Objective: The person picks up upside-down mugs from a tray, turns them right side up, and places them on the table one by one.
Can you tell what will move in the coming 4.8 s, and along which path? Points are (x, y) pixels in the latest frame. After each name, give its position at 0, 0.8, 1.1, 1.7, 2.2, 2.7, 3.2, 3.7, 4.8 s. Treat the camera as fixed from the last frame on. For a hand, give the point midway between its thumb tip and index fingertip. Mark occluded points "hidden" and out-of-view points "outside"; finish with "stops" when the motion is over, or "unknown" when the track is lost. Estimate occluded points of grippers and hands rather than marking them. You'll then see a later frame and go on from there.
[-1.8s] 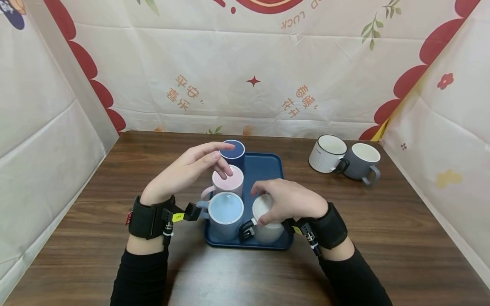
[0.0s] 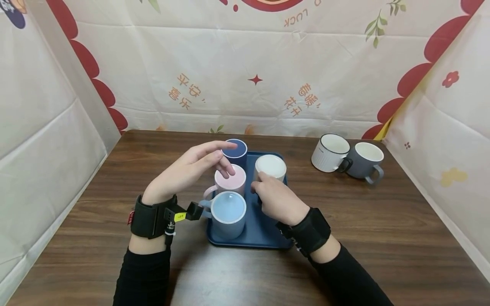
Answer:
white ribbed mug with black handle: (270, 173) (272, 172) (270, 172) (271, 171) (269, 169) (266, 171) (258, 171) (255, 172) (249, 167)
left hand: (238, 152) (239, 152) (240, 153) (239, 152) (240, 152) (241, 153) (240, 152) (244, 155) (248, 167)
right hand: (265, 196) (275, 186) (275, 187) (280, 171) (284, 164) (283, 163) (286, 161) (287, 161) (291, 158)

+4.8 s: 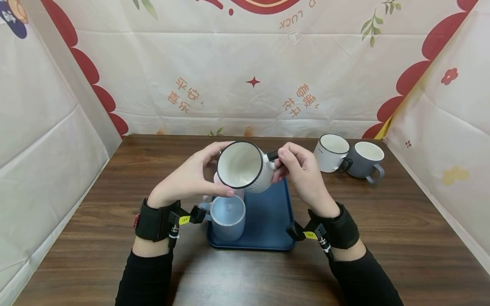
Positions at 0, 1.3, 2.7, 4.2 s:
white ribbed mug with black handle: (246, 167) (243, 169) (190, 178) (164, 204)
left hand: (244, 168) (249, 168) (196, 173) (157, 184)
right hand: (287, 158) (279, 171) (230, 193) (190, 236)

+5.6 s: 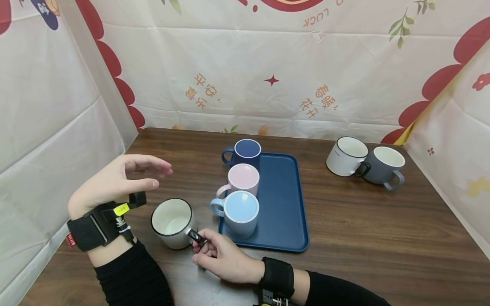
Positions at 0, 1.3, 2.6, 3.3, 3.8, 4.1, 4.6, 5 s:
light blue mug: (240, 213) (240, 213) (253, 218) (258, 218) (260, 218) (260, 217) (253, 216) (245, 208)
left hand: (172, 177) (179, 174) (188, 172) (191, 171) (193, 170) (194, 170) (196, 171) (198, 171)
right hand: (201, 252) (213, 223) (241, 213) (254, 212) (263, 203) (264, 202) (264, 200) (263, 190)

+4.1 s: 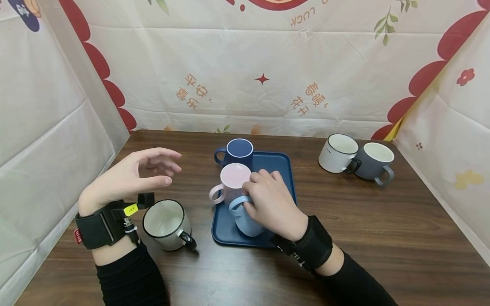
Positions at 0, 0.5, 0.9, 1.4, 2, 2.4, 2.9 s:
light blue mug: (252, 215) (245, 214) (237, 206) (222, 198) (214, 184) (214, 177) (220, 181)
left hand: (184, 170) (186, 170) (188, 171) (196, 175) (208, 183) (217, 176) (224, 179)
right hand: (256, 200) (256, 198) (254, 188) (252, 182) (253, 177) (255, 176) (257, 180)

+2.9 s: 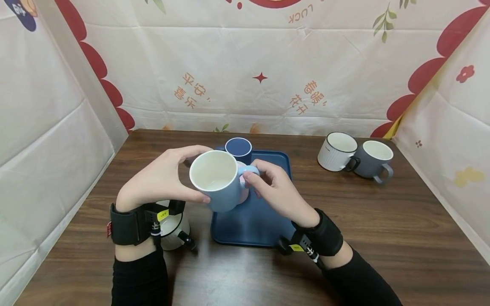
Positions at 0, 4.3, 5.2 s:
light blue mug: (217, 180) (349, 184) (344, 181)
left hand: (221, 178) (91, 231) (192, 129)
right hand: (254, 179) (375, 192) unknown

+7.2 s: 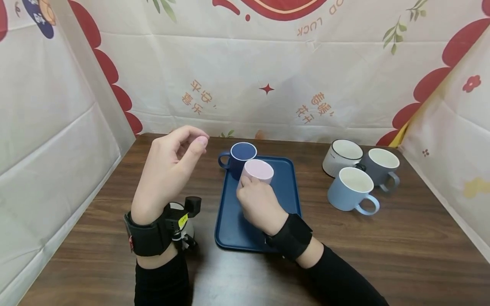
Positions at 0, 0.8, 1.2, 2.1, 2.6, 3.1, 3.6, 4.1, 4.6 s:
pink mug: (256, 178) (251, 180) (249, 183) (239, 177) (237, 168) (237, 167) (240, 161) (223, 155) (170, 152)
left hand: (215, 140) (218, 142) (219, 144) (219, 144) (222, 144) (232, 147) (246, 161) (230, 155) (180, 151)
right hand: (250, 193) (251, 192) (251, 192) (258, 172) (271, 162) (277, 161) (285, 158) (267, 151) (231, 154)

